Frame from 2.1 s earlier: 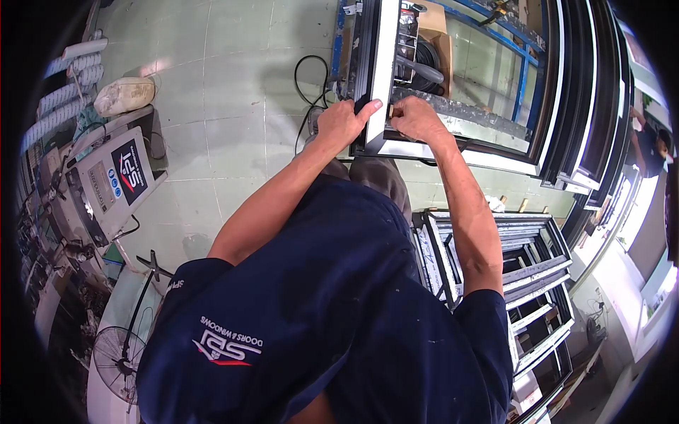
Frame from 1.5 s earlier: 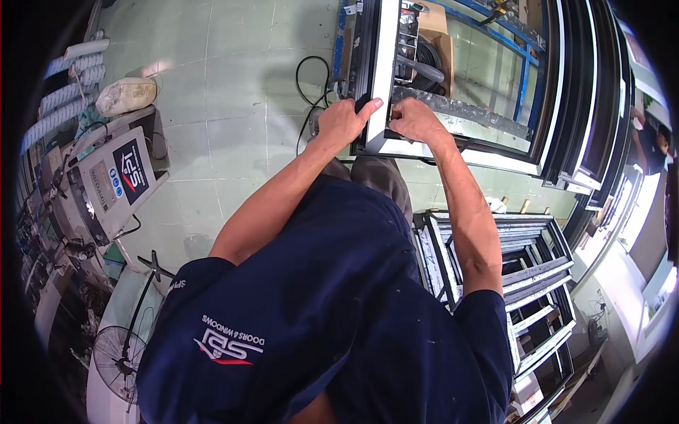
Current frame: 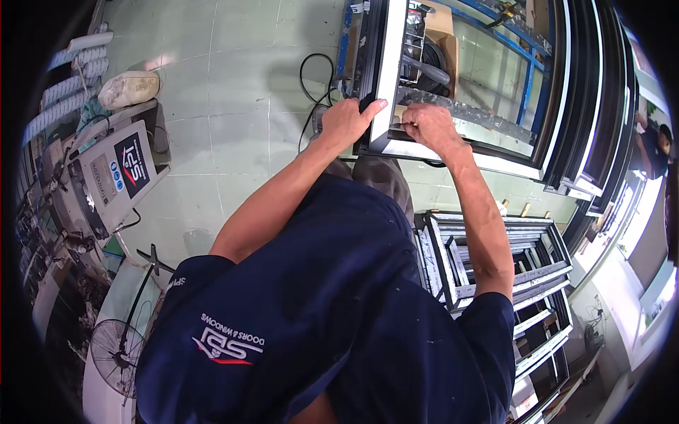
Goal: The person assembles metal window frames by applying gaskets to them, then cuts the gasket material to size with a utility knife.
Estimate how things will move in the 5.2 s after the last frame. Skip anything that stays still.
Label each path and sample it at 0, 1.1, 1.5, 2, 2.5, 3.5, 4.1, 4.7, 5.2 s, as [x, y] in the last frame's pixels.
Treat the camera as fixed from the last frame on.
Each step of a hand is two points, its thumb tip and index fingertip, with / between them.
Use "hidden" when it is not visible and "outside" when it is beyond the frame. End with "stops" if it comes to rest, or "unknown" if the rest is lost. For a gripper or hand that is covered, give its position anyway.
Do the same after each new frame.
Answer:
thin metal utility knife blade: [401, 124] [397, 129] [401, 128] [398, 129] [397, 129] [393, 124] [394, 123] [462, 114] [413, 126]
left hand: [386, 104]/[355, 118] [381, 100]/[361, 114] [376, 100]/[359, 109] [360, 103]/[363, 117] [360, 103]/[360, 117] [416, 156]/[415, 156] [416, 146]/[419, 146] [455, 151]/[452, 136] [405, 170]/[408, 164]
right hand: [408, 125]/[409, 124] [406, 132]/[408, 130] [408, 130]/[407, 127] [403, 130]/[405, 127] [402, 130]/[402, 127] [394, 125]/[394, 123] [399, 121]/[395, 122] [457, 110]/[455, 112] [402, 124]/[405, 122]

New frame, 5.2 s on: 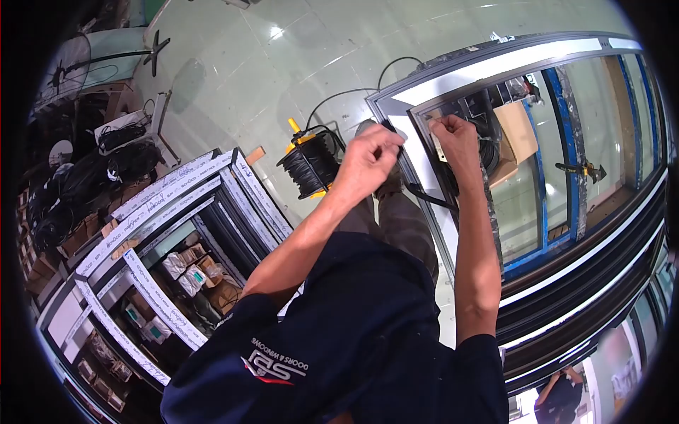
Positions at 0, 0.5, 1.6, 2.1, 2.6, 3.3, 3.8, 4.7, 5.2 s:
thin metal utility knife blade: [436, 136] [433, 128] [434, 125] stops
left hand: [393, 145]/[402, 144] [422, 78]/[417, 69] [423, 73]/[414, 79] stops

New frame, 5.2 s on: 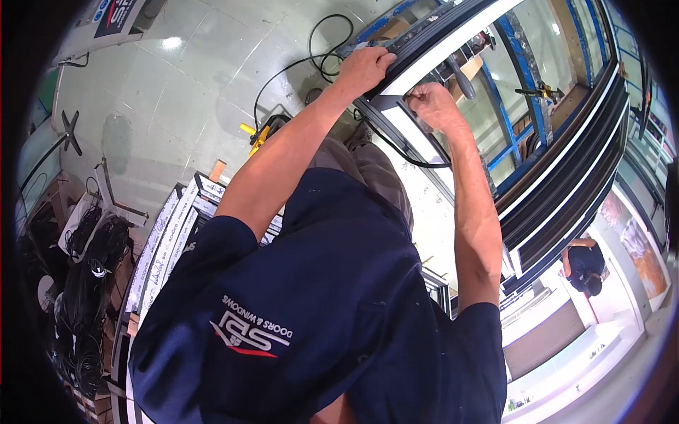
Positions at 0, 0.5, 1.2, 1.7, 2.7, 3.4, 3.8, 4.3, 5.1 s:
thin metal utility knife blade: [410, 98] [409, 99] [410, 105] [467, 129] [496, 158] [497, 159] [500, 158] [500, 171] [338, 173]
left hand: [392, 56]/[386, 60] [392, 56]/[385, 60] [392, 57]/[384, 60] [408, 111]/[412, 108] [400, 97]/[395, 98] [397, 99]/[395, 96] [398, 99]/[397, 94] [469, 173]/[464, 161] [339, 171]/[343, 176]
right hand: [410, 102]/[410, 100] [414, 103]/[415, 103] [413, 106]/[418, 106] [469, 130]/[468, 131] [497, 158]/[494, 159] [498, 159]/[496, 160] [500, 160]/[498, 161] [506, 166]/[501, 166] [407, 103]/[405, 97]

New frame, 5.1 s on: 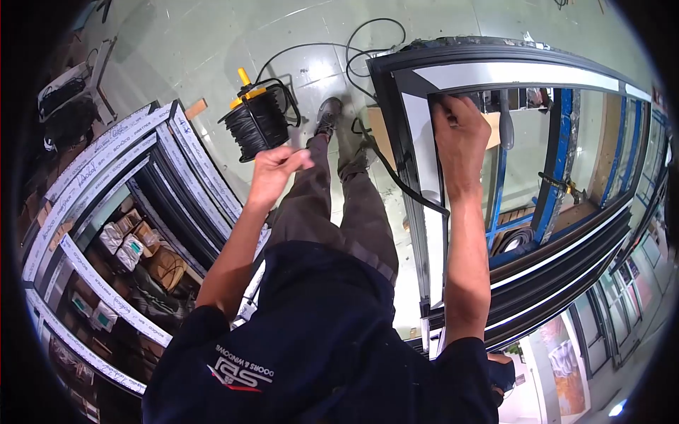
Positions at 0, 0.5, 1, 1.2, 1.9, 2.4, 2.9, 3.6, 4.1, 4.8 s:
thin metal utility knife blade: [303, 156] [313, 199] [305, 188] [306, 182] [422, 192] [465, 148] [458, 121] [447, 108] [445, 106] [462, 112]
left hand: [305, 154]/[307, 163] [319, 208]/[321, 217] [311, 197]/[314, 202] [311, 191]/[315, 198] [415, 194]/[418, 198] [443, 98]/[439, 106] [521, 71]/[525, 36] [526, 78]/[517, 40] stops
right hand: [438, 106]/[438, 99] [436, 102]/[442, 101] [446, 101]/[454, 102] [451, 104]/[454, 95] [430, 198]/[436, 184] [472, 144]/[465, 159] [460, 128]/[462, 125] [444, 118]/[451, 115] [448, 115]/[445, 106] [465, 124]/[462, 115]

